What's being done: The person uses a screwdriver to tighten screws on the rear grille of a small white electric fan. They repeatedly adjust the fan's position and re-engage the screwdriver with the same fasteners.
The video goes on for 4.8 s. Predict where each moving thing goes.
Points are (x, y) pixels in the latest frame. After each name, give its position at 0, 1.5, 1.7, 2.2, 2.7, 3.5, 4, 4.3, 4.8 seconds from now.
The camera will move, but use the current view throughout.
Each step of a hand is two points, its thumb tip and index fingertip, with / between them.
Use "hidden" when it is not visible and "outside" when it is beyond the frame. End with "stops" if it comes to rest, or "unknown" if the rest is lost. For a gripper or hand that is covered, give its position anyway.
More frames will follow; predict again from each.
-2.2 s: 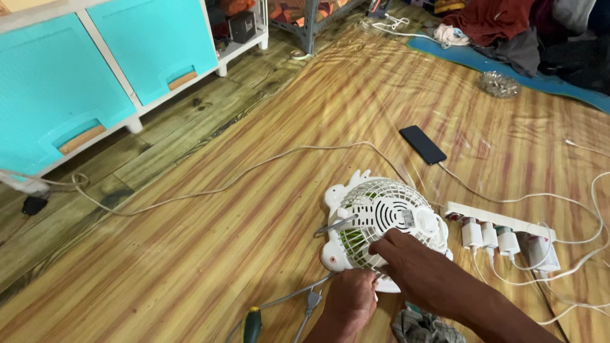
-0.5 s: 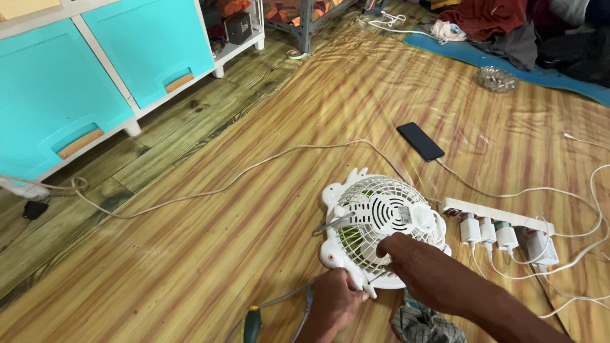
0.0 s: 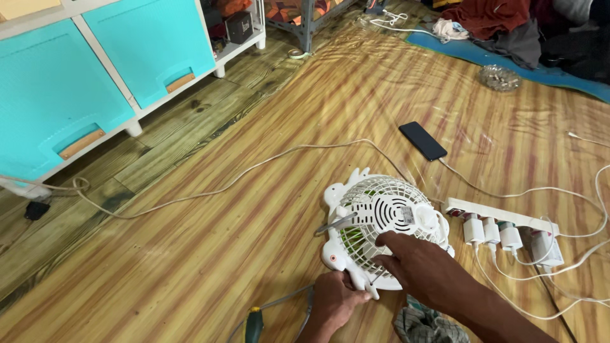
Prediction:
small white electric fan: (383, 227) (376, 198) (367, 190) (355, 174) (348, 163) stops
blue-handled screwdriver: (384, 271) (408, 200) (408, 197) (445, 200) (435, 255) (404, 254) (394, 249) (399, 248) (382, 257)
left hand: (370, 296)/(360, 287) (367, 229)/(359, 221) (364, 220)/(356, 214) (342, 204)/(339, 201) (338, 194)/(339, 198) (382, 249)/(375, 243) (383, 250)/(376, 244) (381, 246)/(376, 239) (335, 206)/(334, 215)
right hand: (382, 262)/(380, 244) (400, 187)/(411, 174) (401, 189)/(411, 176) (447, 184)/(452, 187) (435, 235)/(433, 236) (392, 249)/(395, 247) (385, 245)/(388, 244) (384, 239)/(385, 242) (377, 210)/(376, 213)

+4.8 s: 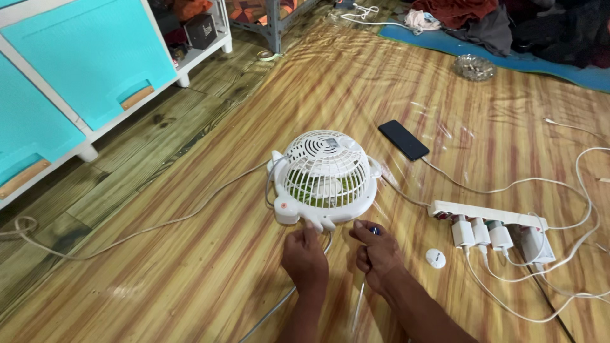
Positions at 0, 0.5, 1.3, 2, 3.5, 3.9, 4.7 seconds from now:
small white electric fan: (325, 177) (329, 184) (366, 230) (370, 229) (369, 228) (367, 231) (365, 234)
blue-handled screwdriver: (366, 274) (357, 280) (388, 291) (395, 288) (367, 299) (364, 299) (372, 307)
left hand: (312, 224)/(312, 232) (333, 231)/(337, 240) (366, 289)/(377, 290) (345, 279)/(317, 251) (350, 290)/(333, 277) (346, 298)/(335, 271) (351, 309)/(347, 284)
right hand: (357, 224)/(357, 226) (342, 227)/(342, 228) (371, 283)/(373, 283) (378, 281)/(382, 279) (353, 294)/(354, 286) (351, 294)/(351, 287) (359, 302)/(360, 293)

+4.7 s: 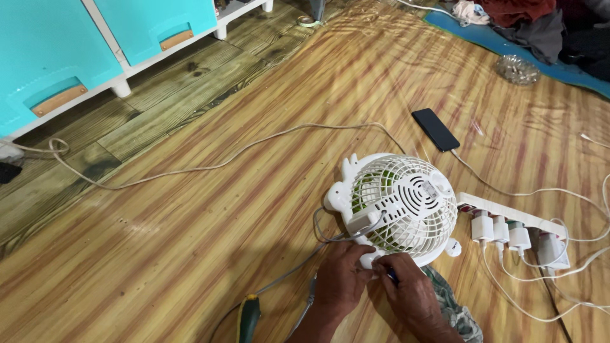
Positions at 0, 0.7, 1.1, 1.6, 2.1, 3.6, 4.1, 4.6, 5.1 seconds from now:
blue-handled screwdriver: (392, 276) (388, 273) (404, 252) (422, 241) (419, 239) (410, 243) (404, 243) stops
left hand: (372, 274)/(372, 250) (377, 276)/(372, 251) (378, 276)/(372, 250) (379, 273)/(372, 249) (383, 272)/(375, 250) (384, 272)/(383, 249) (383, 261)/(380, 256) stops
right hand: (379, 270)/(381, 262) (379, 270)/(378, 264) (395, 258)/(396, 239) (431, 231)/(441, 213) (421, 230)/(433, 211) (413, 240)/(412, 212) (405, 243)/(403, 212) stops

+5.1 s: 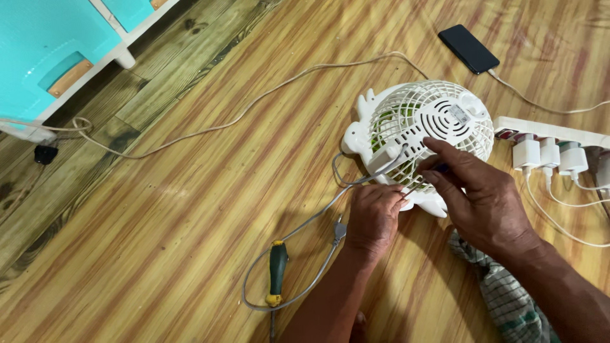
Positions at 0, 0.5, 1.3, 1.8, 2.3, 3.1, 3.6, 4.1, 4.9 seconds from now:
blue-handled screwdriver: (425, 179) (428, 182) (430, 182) (426, 182) (425, 188) (424, 191) (420, 188) (418, 190) (423, 187)
left hand: (406, 202)/(403, 197) (406, 203)/(404, 199) (405, 203)/(404, 199) (405, 204)/(404, 200) (410, 209)/(404, 198) (400, 212)/(395, 188) (400, 210)/(394, 187) (401, 210)/(394, 187) (396, 212)/(391, 188)
right hand: (428, 179)/(425, 144) (430, 180)/(427, 148) (427, 181)/(428, 148) (434, 194)/(428, 187) (444, 196)/(414, 177) (435, 191)/(424, 172) (433, 190)/(424, 186) (435, 198)/(422, 190) (439, 202)/(416, 181)

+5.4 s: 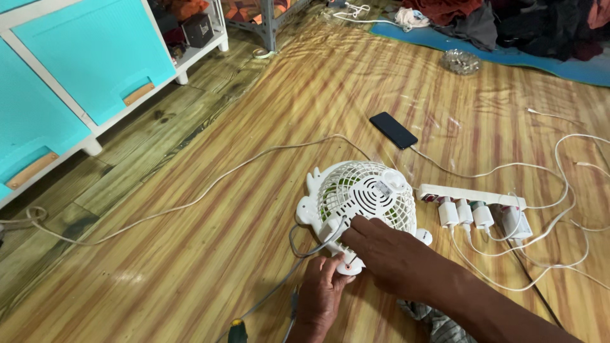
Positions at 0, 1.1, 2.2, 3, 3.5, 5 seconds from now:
blue-handled screwdriver: (357, 255) (358, 256) (359, 257) (358, 260) (389, 220) (386, 279)
left hand: (349, 278)/(343, 257) (348, 279)/(342, 256) (357, 277)/(342, 255) (358, 279)/(344, 260) (359, 273)/(345, 258) (354, 267)/(352, 270)
right hand: (374, 267)/(348, 244) (372, 268)/(342, 248) (371, 260)/(366, 253) (366, 260)/(365, 256) (381, 226)/(380, 204) (364, 276)/(364, 283)

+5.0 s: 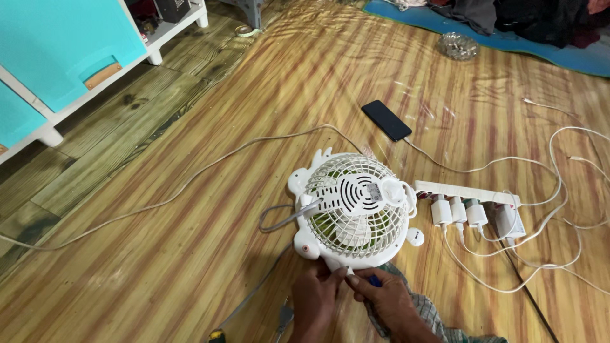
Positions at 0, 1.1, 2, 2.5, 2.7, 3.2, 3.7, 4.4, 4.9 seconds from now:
blue-handled screwdriver: (375, 281) (404, 239) (372, 250) (369, 254) (374, 253) (365, 252) (361, 252) (399, 263) (357, 288)
right hand: (352, 278)/(351, 284) (415, 233)/(419, 213) (378, 243)/(384, 225) (375, 252)/(370, 239) (380, 248)/(379, 234) (364, 252)/(362, 232) (376, 258)/(371, 246) (418, 267)/(400, 260) (353, 287)/(351, 273)

